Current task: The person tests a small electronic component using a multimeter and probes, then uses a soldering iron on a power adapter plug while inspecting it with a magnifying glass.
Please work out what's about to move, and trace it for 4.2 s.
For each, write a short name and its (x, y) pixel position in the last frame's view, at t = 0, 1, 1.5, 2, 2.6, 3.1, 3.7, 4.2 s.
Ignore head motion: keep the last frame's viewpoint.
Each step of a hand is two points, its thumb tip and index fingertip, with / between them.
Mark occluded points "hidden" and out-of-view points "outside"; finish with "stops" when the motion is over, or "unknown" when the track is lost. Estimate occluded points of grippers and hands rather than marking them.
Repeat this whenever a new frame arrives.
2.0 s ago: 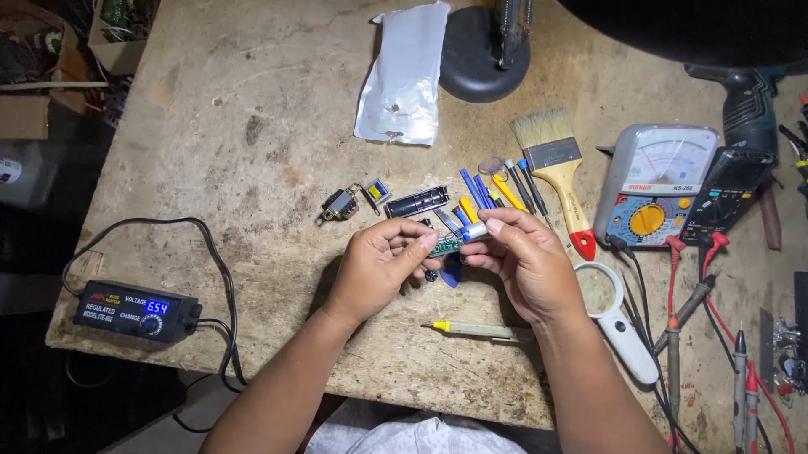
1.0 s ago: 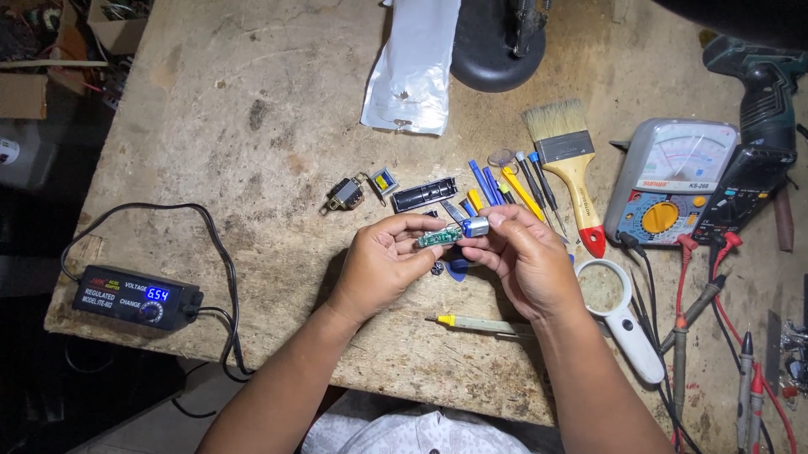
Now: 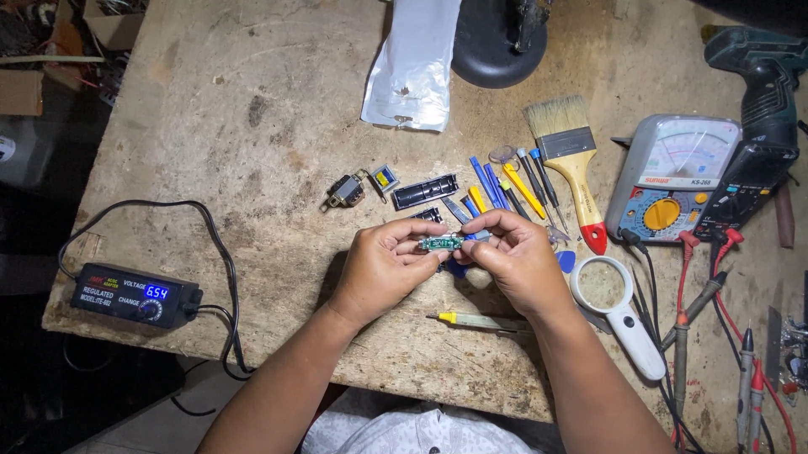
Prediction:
small green circuit board with attached motor: (449, 242) (449, 248) (449, 243) (449, 244) (447, 244) (446, 249) (448, 244) (391, 283)
left hand: (442, 259)/(444, 226) (445, 262)/(447, 230) (444, 256)/(444, 225) (444, 259)/(444, 225) (444, 259)/(444, 225) (441, 261)/(443, 230) (437, 265)/(435, 229) (374, 302)/(377, 281)
right hand: (464, 249)/(465, 228) (464, 253)/(463, 237) (466, 250)/(466, 228) (465, 250)/(462, 230) (464, 251)/(459, 233) (461, 252)/(455, 235) (469, 263)/(458, 230) (410, 302)/(401, 278)

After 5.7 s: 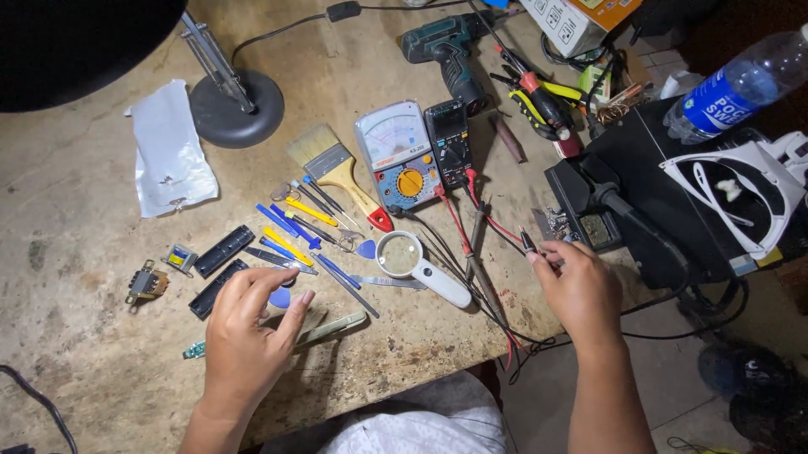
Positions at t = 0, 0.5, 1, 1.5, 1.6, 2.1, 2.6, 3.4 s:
black digital multimeter: (451, 143) (451, 143) (451, 143) (451, 143) (451, 143) (461, 147) stops
analog multimeter with yellow dial: (398, 156) (398, 156) (398, 156) (413, 180) (411, 178) (405, 162) (399, 144) (379, 87)
gray test probe with red tip: (545, 259) (560, 274) (555, 279) (569, 291) (569, 291) (569, 291) (569, 291) hidden
gray test probe with black tip: (534, 255) (546, 277) (536, 275) (536, 275) (536, 275) (536, 275) (536, 275) hidden
left hand: (306, 294)/(298, 275) (360, 300)/(350, 282) (422, 288)/(418, 267) (449, 106)/(446, 98) (444, 103)/(440, 102) (409, 105)/(397, 84) (381, 95)/(379, 96) (415, 80)/(380, 61)
right hand: (534, 259)/(541, 251) (558, 284)/(569, 281) (543, 299)/(555, 290) (525, 221)/(529, 205) (495, 162)/(497, 145) (475, 143)/(481, 117) (482, 143)/(487, 118) (476, 136)/(477, 115)

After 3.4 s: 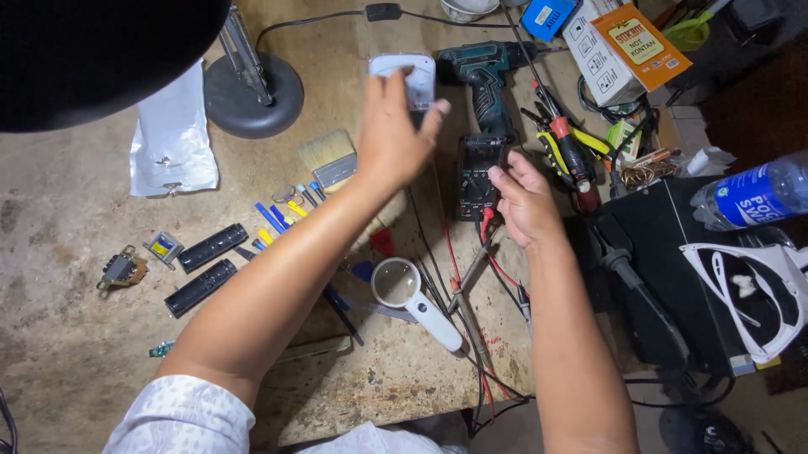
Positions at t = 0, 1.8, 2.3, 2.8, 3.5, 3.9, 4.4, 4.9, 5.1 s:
black digital multimeter: (482, 178) (32, 241) outside outside outside outside outside stops
gray test probe with red tip: hidden hidden hidden hidden outside outside outside (225, 411) (228, 322)
gray test probe with black tip: hidden hidden hidden hidden (348, 391) (336, 400) (343, 384) (348, 336) (299, 294)
left hand: (443, 106)/(409, 77) outside outside (9, 288)/outside (22, 276)/outside (28, 291)/outside (2, 333)/outside (72, 392)/(68, 380) (138, 372)/(121, 353)

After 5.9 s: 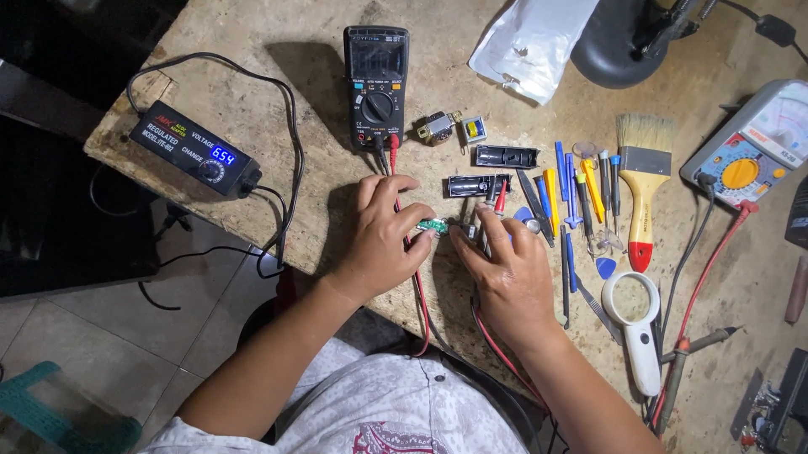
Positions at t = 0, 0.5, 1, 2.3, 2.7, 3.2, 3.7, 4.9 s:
gray test probe with red tip: (496, 217) (487, 215) (487, 215) (487, 214) (488, 211) (487, 211) (485, 211) (542, 264)
gray test probe with black tip: (484, 227) (473, 226) (474, 225) (475, 227) (476, 229) (476, 229) (473, 228) (368, 266)
left hand: (429, 231)/(428, 218) (427, 232)/(426, 221) (427, 230)/(425, 221) (425, 231)/(423, 223) (424, 231)/(422, 224) (424, 232)/(421, 224) (423, 232)/(421, 224) (424, 251)/(409, 239)
right hand: (469, 248)/(455, 235) (461, 250)/(450, 237) (461, 251)/(450, 237) (459, 250)/(450, 237) (461, 252)/(452, 238) (460, 252)/(451, 237) (459, 252)/(452, 240) (522, 255)/(529, 231)

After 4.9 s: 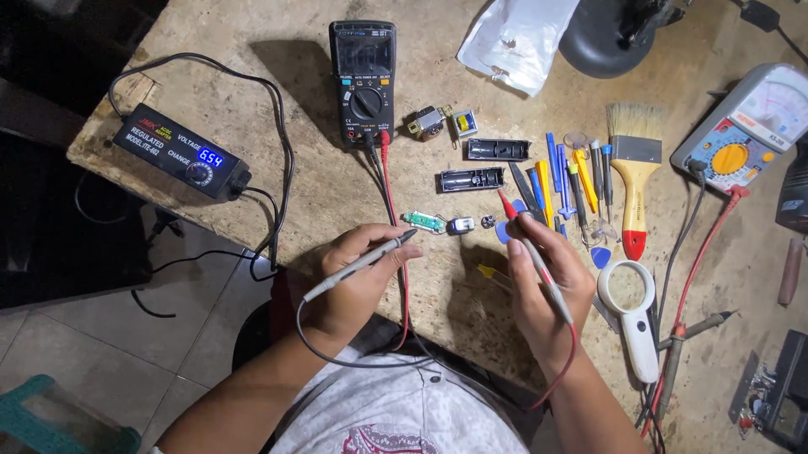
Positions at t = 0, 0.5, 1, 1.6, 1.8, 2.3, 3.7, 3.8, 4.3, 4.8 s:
gray test probe with red tip: (535, 255) (507, 260) (503, 260) (499, 259) stops
gray test probe with black tip: (361, 264) (397, 261) (401, 258) stops
left hand: (418, 246)/(401, 235) (433, 244)/(428, 231) (431, 243)/(427, 236) stops
right hand: (516, 247)/(522, 222) (476, 245)/(479, 233) (471, 242)/(474, 232) (465, 242)/(464, 232) stops

